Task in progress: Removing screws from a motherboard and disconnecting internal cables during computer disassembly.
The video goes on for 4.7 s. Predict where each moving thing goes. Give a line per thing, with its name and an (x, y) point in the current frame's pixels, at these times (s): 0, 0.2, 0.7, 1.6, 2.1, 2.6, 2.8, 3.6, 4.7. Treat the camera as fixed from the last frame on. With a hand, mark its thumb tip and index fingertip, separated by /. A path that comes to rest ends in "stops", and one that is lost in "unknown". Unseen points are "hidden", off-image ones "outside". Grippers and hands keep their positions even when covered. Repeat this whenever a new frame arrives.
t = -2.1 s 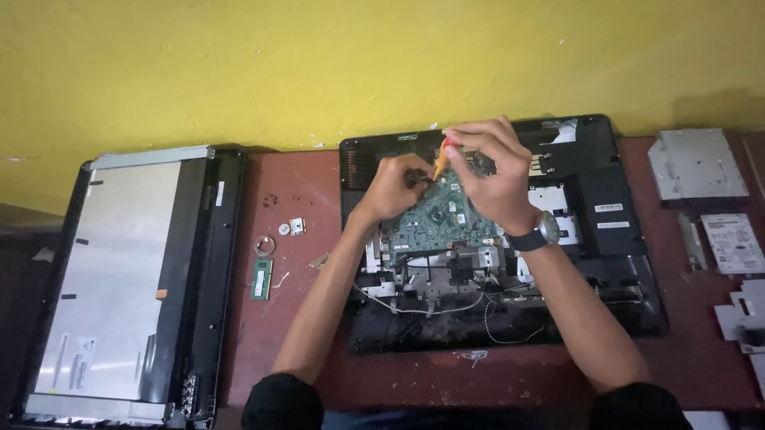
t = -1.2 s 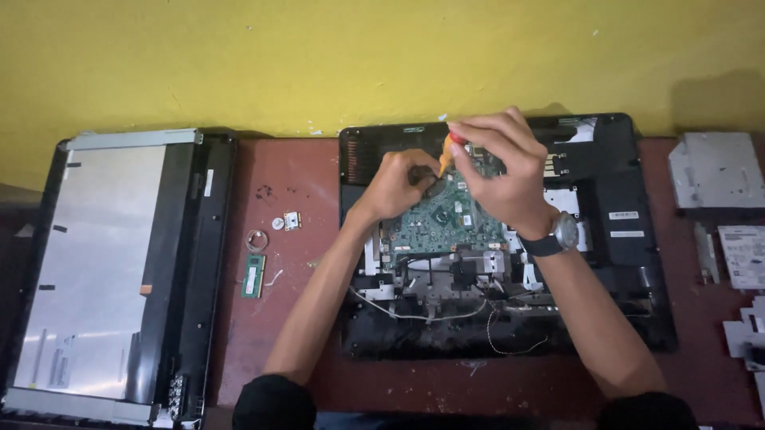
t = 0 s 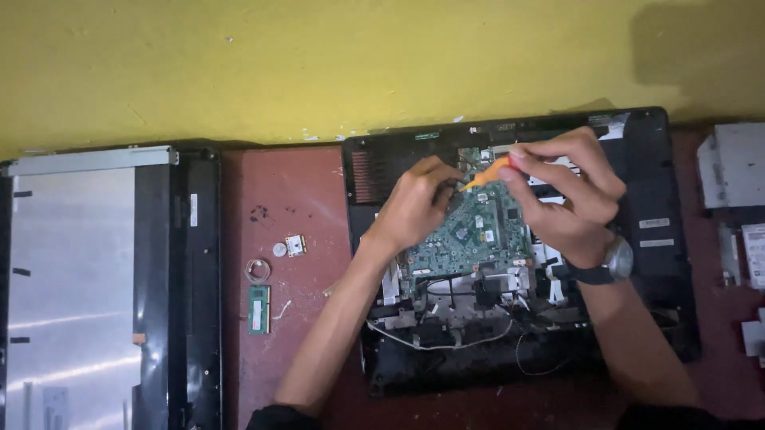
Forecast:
orange screwdriver with red cap: (488, 174) (488, 168) (488, 194) (492, 192) (486, 183) (486, 194) stops
right hand: (501, 159)/(508, 153) (499, 159)/(513, 147) (491, 177)/(504, 171) (492, 175)/(496, 169) (488, 173)/(491, 163) (492, 179)/(489, 173) (487, 176)/(486, 170) (482, 178)/(487, 169) (492, 177)/(493, 170)

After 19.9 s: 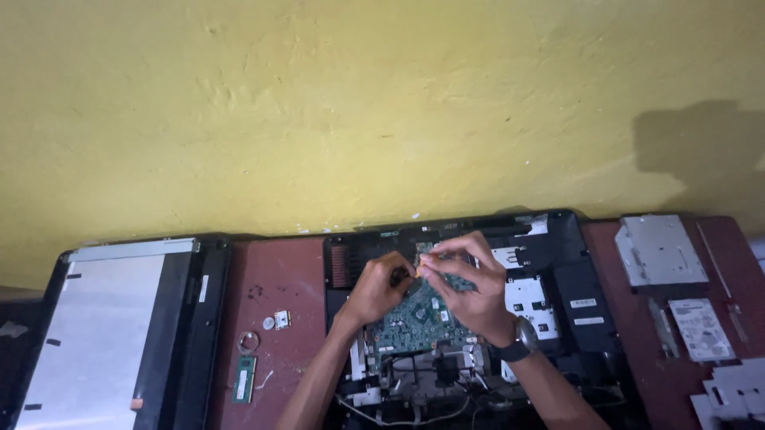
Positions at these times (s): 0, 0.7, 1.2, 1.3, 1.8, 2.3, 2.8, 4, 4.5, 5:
orange screwdriver with red cap: (422, 266) (421, 263) (416, 266) (419, 262) (416, 264) (414, 263) (413, 260) (419, 258) (520, 265) (600, 374)
left hand: (411, 283)/(414, 278) (410, 281)/(413, 275) (409, 281)/(413, 275) (410, 280)/(412, 274) (408, 281)/(410, 275) (407, 281)/(410, 273) (407, 280)/(410, 274) (410, 282)/(410, 274) (354, 270)/(359, 261) (277, 304)/(277, 300)
right hand: (422, 267)/(419, 261) (427, 259)/(419, 254) (421, 265)/(415, 256) (427, 260)/(417, 248) (421, 260)/(413, 250) (416, 265)/(413, 249) (412, 266)/(409, 249) (423, 258)/(421, 244) (533, 265)/(553, 248) (627, 372)/(629, 348)

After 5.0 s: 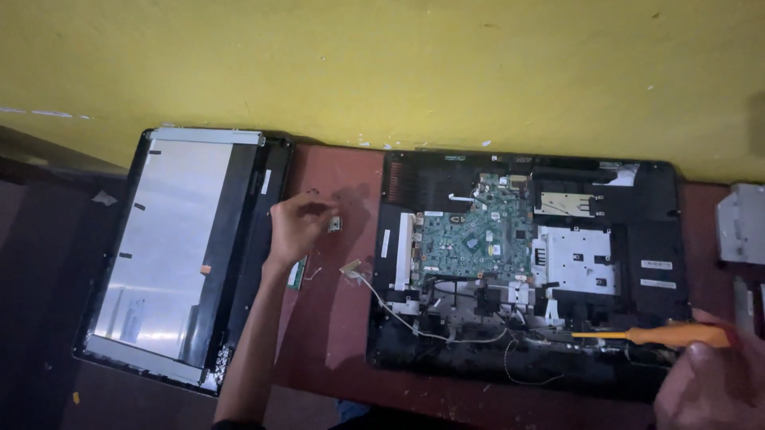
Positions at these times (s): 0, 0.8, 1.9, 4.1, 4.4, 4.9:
orange screwdriver with red cap: (665, 336) (639, 341) (648, 327) (718, 371) (705, 372) (708, 367)
left hand: (335, 209)/(336, 206) (334, 207)/(347, 193) (417, 310)/(411, 292) (507, 385)/(516, 368) (496, 375)/(505, 368) (492, 380)/(516, 370)
right hand: (700, 339)/(709, 316) (667, 348)/(694, 339) (675, 350)/(653, 331) (688, 341)/(707, 351) (683, 337)/(697, 344) (683, 337)/(698, 337)

